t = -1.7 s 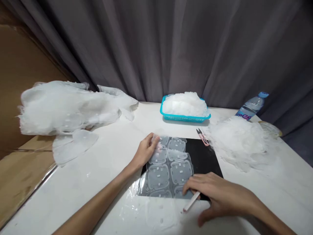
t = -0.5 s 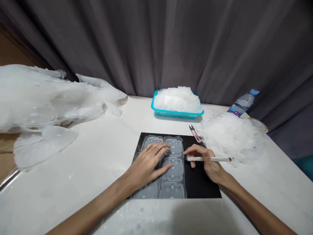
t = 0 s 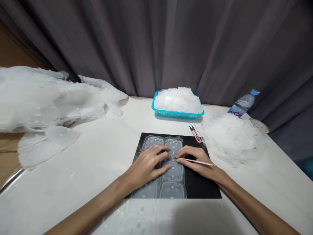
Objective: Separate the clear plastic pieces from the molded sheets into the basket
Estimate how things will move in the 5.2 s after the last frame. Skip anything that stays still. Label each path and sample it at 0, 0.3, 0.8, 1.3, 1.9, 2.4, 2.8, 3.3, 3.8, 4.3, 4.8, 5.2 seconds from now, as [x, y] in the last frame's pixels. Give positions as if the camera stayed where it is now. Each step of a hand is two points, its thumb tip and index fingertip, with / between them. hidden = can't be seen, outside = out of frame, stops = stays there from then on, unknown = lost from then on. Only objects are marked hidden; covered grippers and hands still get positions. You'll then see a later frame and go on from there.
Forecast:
white pen-shaped craft knife: [196, 162] [195, 162] [198, 171] [199, 171] [212, 156] [193, 162] [193, 154] [199, 183] [208, 198] [207, 192] [203, 184] [203, 182]
clear molded plastic sheet: [159, 187] [160, 187] [160, 187] [160, 187] [159, 191] [161, 187] [161, 187] [160, 194] stops
clear square plastic piece: [174, 146] [174, 146] [174, 146] [174, 146] [167, 144] [166, 145] [151, 140] [167, 155] [172, 166] [175, 167] [175, 160] [175, 158]
left hand: [171, 166]/[170, 160] [171, 166]/[170, 161] [172, 166]/[170, 162] [171, 166]/[170, 163] [175, 146]/[173, 137] [167, 140]/[165, 141] [151, 129]/[148, 131] [171, 160]/[162, 151] [174, 171]/[174, 169] [172, 171]/[172, 170] [169, 162]/[170, 161] [169, 162]/[170, 160]
right hand: [177, 159]/[177, 160] [177, 160]/[176, 161] [181, 163]/[177, 164] [182, 148]/[178, 144] [186, 147]/[177, 141] [177, 147]/[175, 149] [184, 143]/[182, 141] [180, 161]/[176, 161] [183, 168]/[179, 166] [186, 165]/[182, 162] [186, 160]/[181, 159] [184, 158]/[181, 157]

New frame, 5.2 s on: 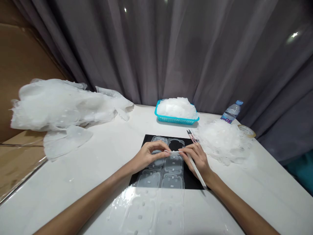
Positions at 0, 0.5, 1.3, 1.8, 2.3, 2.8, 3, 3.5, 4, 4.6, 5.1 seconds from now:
white pen-shaped craft knife: [197, 171] [197, 171] [197, 171] [194, 171] [199, 178] [197, 172] [198, 176] [200, 180] [200, 178] [200, 176] [201, 184]
left hand: [170, 154]/[170, 153] [170, 153]/[171, 153] [170, 154]/[172, 153] [174, 155]/[173, 156] [173, 157]/[174, 157] [175, 160]/[173, 156] [174, 159]/[174, 159] [174, 159]/[174, 157] [172, 157]/[171, 158] [175, 158]/[175, 157] [174, 157]/[174, 156]
right hand: [182, 152]/[179, 151] [182, 152]/[179, 150] [184, 152]/[181, 151] [179, 155]/[179, 151] [184, 156]/[183, 155] [181, 156]/[179, 155] [180, 158]/[179, 157] [183, 159]/[181, 157] [184, 157]/[184, 154] [182, 158]/[183, 154] [183, 161]/[183, 160]

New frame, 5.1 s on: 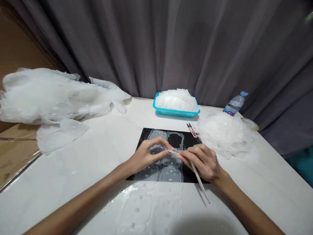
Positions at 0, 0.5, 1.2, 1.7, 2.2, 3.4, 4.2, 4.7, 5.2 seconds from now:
white pen-shaped craft knife: [199, 180] [201, 175] [192, 167] [189, 164] [191, 156] [169, 154] [172, 162] [171, 156] [173, 163]
clear square plastic piece: [174, 152] [173, 152] [162, 99] hidden hidden hidden hidden hidden hidden
left hand: [171, 151]/[171, 151] [171, 152]/[168, 153] [167, 98]/[162, 96] [163, 97]/[162, 93] [174, 162]/[174, 143] [154, 152]/[158, 138] stops
right hand: [180, 155]/[180, 154] [182, 150]/[181, 150] [181, 145]/[177, 139] [178, 146]/[175, 143] [178, 148]/[176, 144] [157, 150]/[155, 150] [160, 153]/[158, 152] stops

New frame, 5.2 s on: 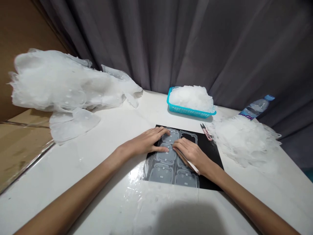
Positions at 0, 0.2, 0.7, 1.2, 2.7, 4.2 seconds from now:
white pen-shaped craft knife: [189, 164] [190, 164] [189, 166] [218, 121] [201, 138] [196, 141]
clear square plastic piece: [171, 136] [171, 136] [170, 135] [197, 114] [179, 131] [167, 121]
left hand: [169, 151]/[172, 136] [170, 150]/[172, 135] [171, 144]/[162, 143] [168, 150]/[161, 139] [179, 133]/[179, 135] [165, 123]/[163, 130]
right hand: [175, 151]/[172, 150] [175, 151]/[172, 150] [173, 148]/[168, 142] [206, 114]/[200, 117] [187, 128]/[183, 126] [188, 128]/[187, 132]

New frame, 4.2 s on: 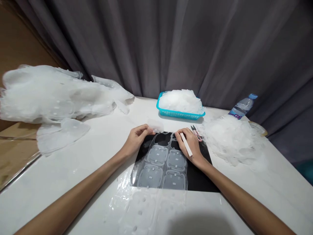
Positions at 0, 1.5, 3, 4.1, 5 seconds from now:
white pen-shaped craft knife: [186, 144] [198, 171] [203, 190] [183, 174] [198, 160]
clear square plastic piece: [177, 160] [177, 160] [174, 156] [169, 141] [158, 141]
left hand: [153, 129]/[152, 135] [173, 170]/[179, 152] [175, 177]/[174, 141] [175, 142]/[173, 143] [163, 147]/[158, 146]
right hand: [177, 132]/[176, 136] [180, 167]/[178, 168] [183, 159]/[178, 156] [173, 152]/[178, 153] [186, 145]/[188, 152]

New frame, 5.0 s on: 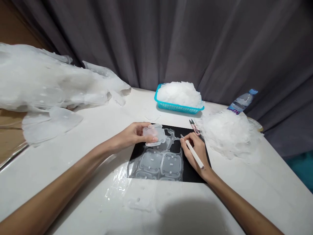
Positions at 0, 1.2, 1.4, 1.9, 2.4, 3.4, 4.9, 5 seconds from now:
white pen-shaped craft knife: [194, 153] [201, 176] [204, 186] [203, 172] [196, 168] [175, 163] [172, 172] [172, 171]
clear square plastic piece: [154, 134] [165, 153] [168, 154] [164, 144] [151, 118] stops
left hand: [159, 140]/[154, 139] [171, 152]/[169, 146] [170, 155]/[169, 153] [165, 136]/[160, 136] [152, 129]/[146, 115] [154, 159]/[162, 138] stops
right hand: [182, 139]/[185, 145] [178, 154]/[174, 155] [180, 158]/[176, 153] [184, 149]/[180, 147] [178, 150]/[172, 146] [161, 155]/[158, 156] [159, 159]/[155, 160] [160, 160]/[155, 160]

